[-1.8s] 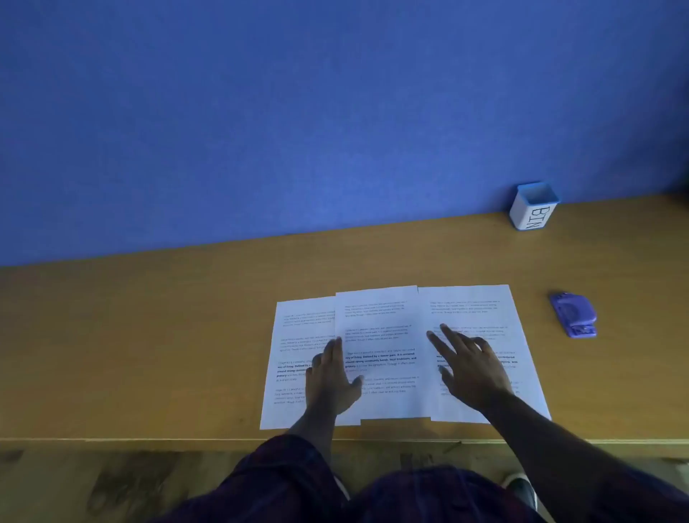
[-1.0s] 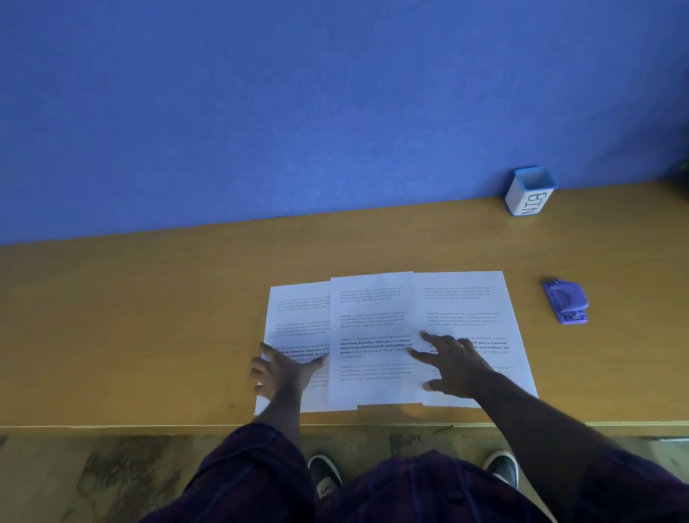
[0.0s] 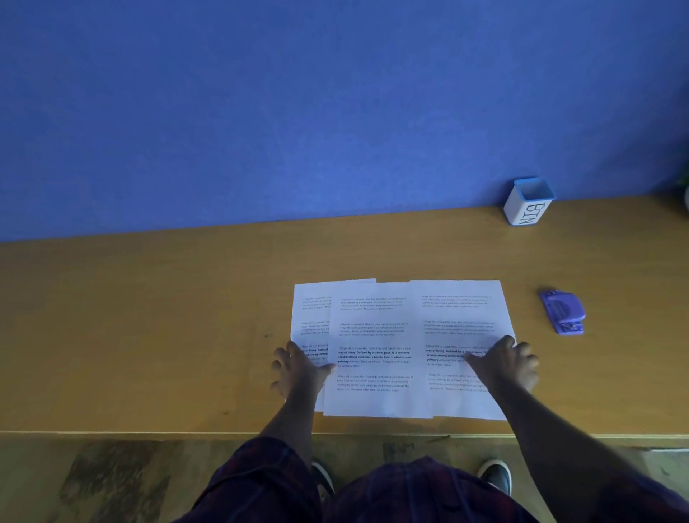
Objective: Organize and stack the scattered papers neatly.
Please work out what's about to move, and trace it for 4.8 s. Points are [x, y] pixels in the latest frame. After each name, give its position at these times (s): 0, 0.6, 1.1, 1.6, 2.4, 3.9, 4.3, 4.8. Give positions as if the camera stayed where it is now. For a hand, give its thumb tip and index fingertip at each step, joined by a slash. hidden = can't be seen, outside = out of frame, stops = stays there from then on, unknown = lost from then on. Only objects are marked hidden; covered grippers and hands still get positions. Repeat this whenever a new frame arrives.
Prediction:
stack of printed white papers: [388, 349] [390, 349] [400, 353] [401, 359] [396, 351] [387, 345] [392, 343] [393, 343]
left hand: [336, 367]/[293, 347] [347, 365]/[303, 344] [359, 371]/[313, 347] [353, 377]/[311, 345] [348, 369]/[311, 344] [336, 352]/[329, 351] [348, 350]/[335, 350] [361, 343]/[349, 336]
right hand: [463, 358]/[510, 349] [452, 358]/[494, 343] [452, 346]/[487, 339] [486, 353]/[492, 360] [482, 348]/[485, 348] [445, 352]/[471, 327] [442, 349]/[455, 330] [437, 344]/[455, 329]

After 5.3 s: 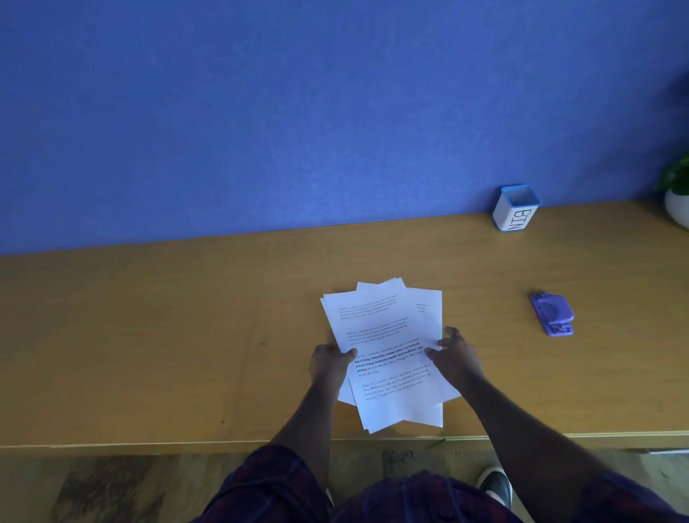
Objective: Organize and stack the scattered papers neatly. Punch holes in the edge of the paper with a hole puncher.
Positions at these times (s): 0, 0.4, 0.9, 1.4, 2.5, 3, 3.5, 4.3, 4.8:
stack of printed white papers: [388, 353] [390, 347] [389, 324] [389, 307] [389, 274] [389, 278] [358, 268] [391, 301] [387, 300]
left hand: [355, 352]/[342, 352] [357, 354]/[359, 340] [354, 342]/[358, 329] [373, 294]/[368, 278] [367, 276]/[363, 266] [369, 282]/[366, 270] [342, 277]/[342, 272] [332, 293]/[331, 291] [350, 313]/[343, 300]
right hand: [429, 351]/[445, 332] [428, 353]/[440, 339] [426, 302]/[423, 299] [404, 291]/[403, 280] [412, 272]/[413, 262] [413, 277]/[414, 271] [427, 289]/[450, 288] [447, 301]/[445, 290] [428, 313]/[428, 300]

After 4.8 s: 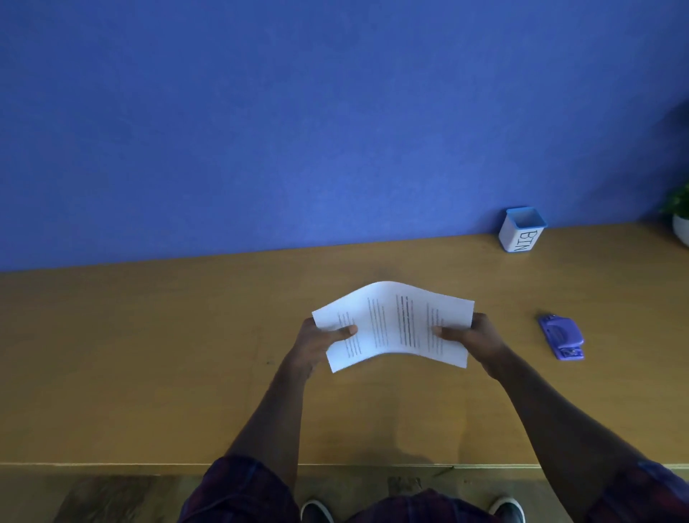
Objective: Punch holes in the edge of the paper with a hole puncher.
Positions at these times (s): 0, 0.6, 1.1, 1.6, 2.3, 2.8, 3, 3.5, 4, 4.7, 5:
stack of printed white papers: [394, 321] [399, 320] [395, 309] [405, 282] [404, 319] [403, 319] [391, 314] [373, 294] [396, 308] [391, 332] [391, 331]
left hand: [357, 333]/[350, 320] [351, 336]/[348, 321] [346, 325]/[342, 322] [363, 318]/[359, 311] [380, 338]/[375, 327] [373, 342]/[370, 330] [367, 329]/[364, 316] [365, 323]/[361, 316] [342, 315]/[340, 313] [348, 341]/[345, 333] [347, 340]/[346, 334]
right hand: [435, 334]/[435, 321] [443, 331]/[446, 318] [457, 322]/[477, 315] [418, 304]/[419, 292] [426, 332]/[423, 325] [427, 334]/[428, 333] [428, 327]/[424, 329] [424, 320]/[424, 316] [445, 315]/[447, 308] [441, 337]/[443, 335] [443, 333]/[445, 333]

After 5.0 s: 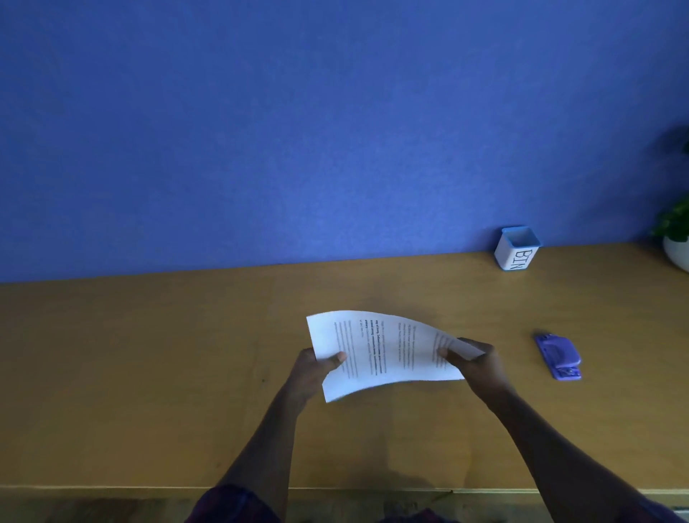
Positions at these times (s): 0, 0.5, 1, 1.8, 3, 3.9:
stack of printed white papers: [389, 349] [378, 327] [400, 319] [385, 346] [392, 389] [392, 387]
left hand: [345, 358]/[344, 353] [343, 358]/[342, 355] [335, 338]/[340, 338] [350, 367]/[351, 364] [345, 399]/[344, 396] [364, 382]/[361, 378]
right hand: [441, 352]/[443, 352] [428, 339]/[435, 341] [427, 330]/[425, 320] [427, 345]/[430, 349] [444, 394]/[443, 380] [457, 392]/[456, 369]

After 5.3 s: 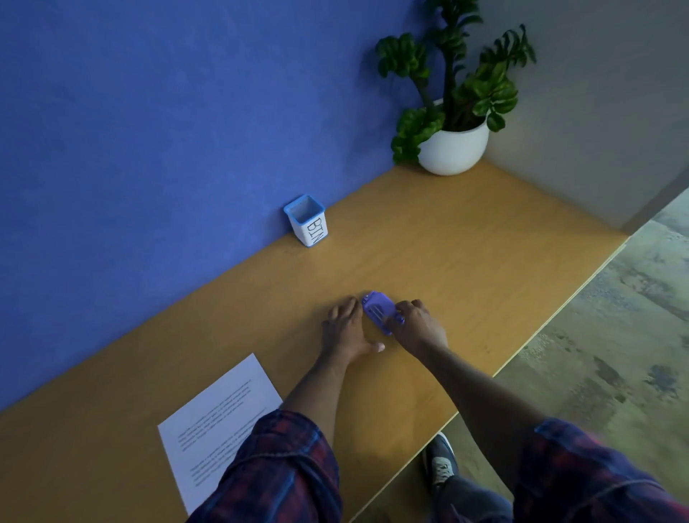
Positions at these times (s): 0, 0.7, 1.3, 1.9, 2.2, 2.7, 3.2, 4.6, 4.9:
stack of printed white papers: [242, 448] [242, 448] [242, 448] [242, 448] [242, 448] [242, 448] [242, 448] [249, 462] [243, 465]
purple hole punch: [383, 312] [375, 324] [301, 381] [275, 442] [283, 436] [301, 421] [302, 418] stops
left hand: [383, 346]/[359, 298] [371, 350]/[352, 306] [286, 384]/[288, 365] [257, 452]/[259, 427] [229, 464]/[222, 451] [231, 485]/[173, 494] [240, 485]/[181, 492] [196, 504]/[192, 495] [191, 508]/[186, 501]
right hand: [390, 317]/[398, 308] [386, 326]/[389, 328] [311, 385]/[322, 389] [288, 432]/[293, 431] [293, 429]/[300, 429] [311, 414]/[316, 417] [311, 408]/[317, 415] [302, 409]/[307, 403] [301, 403]/[302, 402]

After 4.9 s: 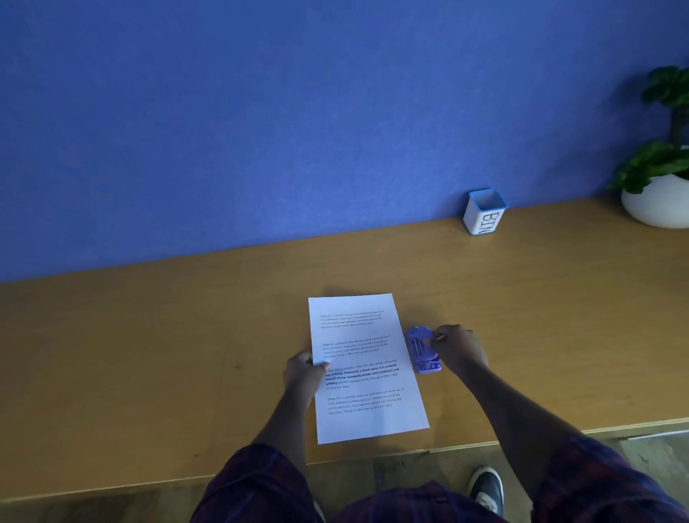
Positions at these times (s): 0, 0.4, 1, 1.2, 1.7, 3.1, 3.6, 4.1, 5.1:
purple hole punch: [425, 350] [423, 349] [420, 348] [419, 347] [419, 347] [418, 351] [418, 351] [418, 351] [444, 346]
left hand: [327, 366]/[323, 361] [325, 366]/[322, 364] [326, 364]/[323, 361] [330, 362]/[327, 359] [336, 359]/[334, 354] [336, 354]/[332, 349] [336, 351]/[335, 348] [333, 354]/[336, 351] [307, 364]/[313, 350]
right hand: [432, 343]/[430, 343] [429, 342]/[427, 341] [424, 342]/[422, 341] [425, 342]/[422, 344] [426, 343]/[428, 351] [413, 347]/[436, 344] unknown

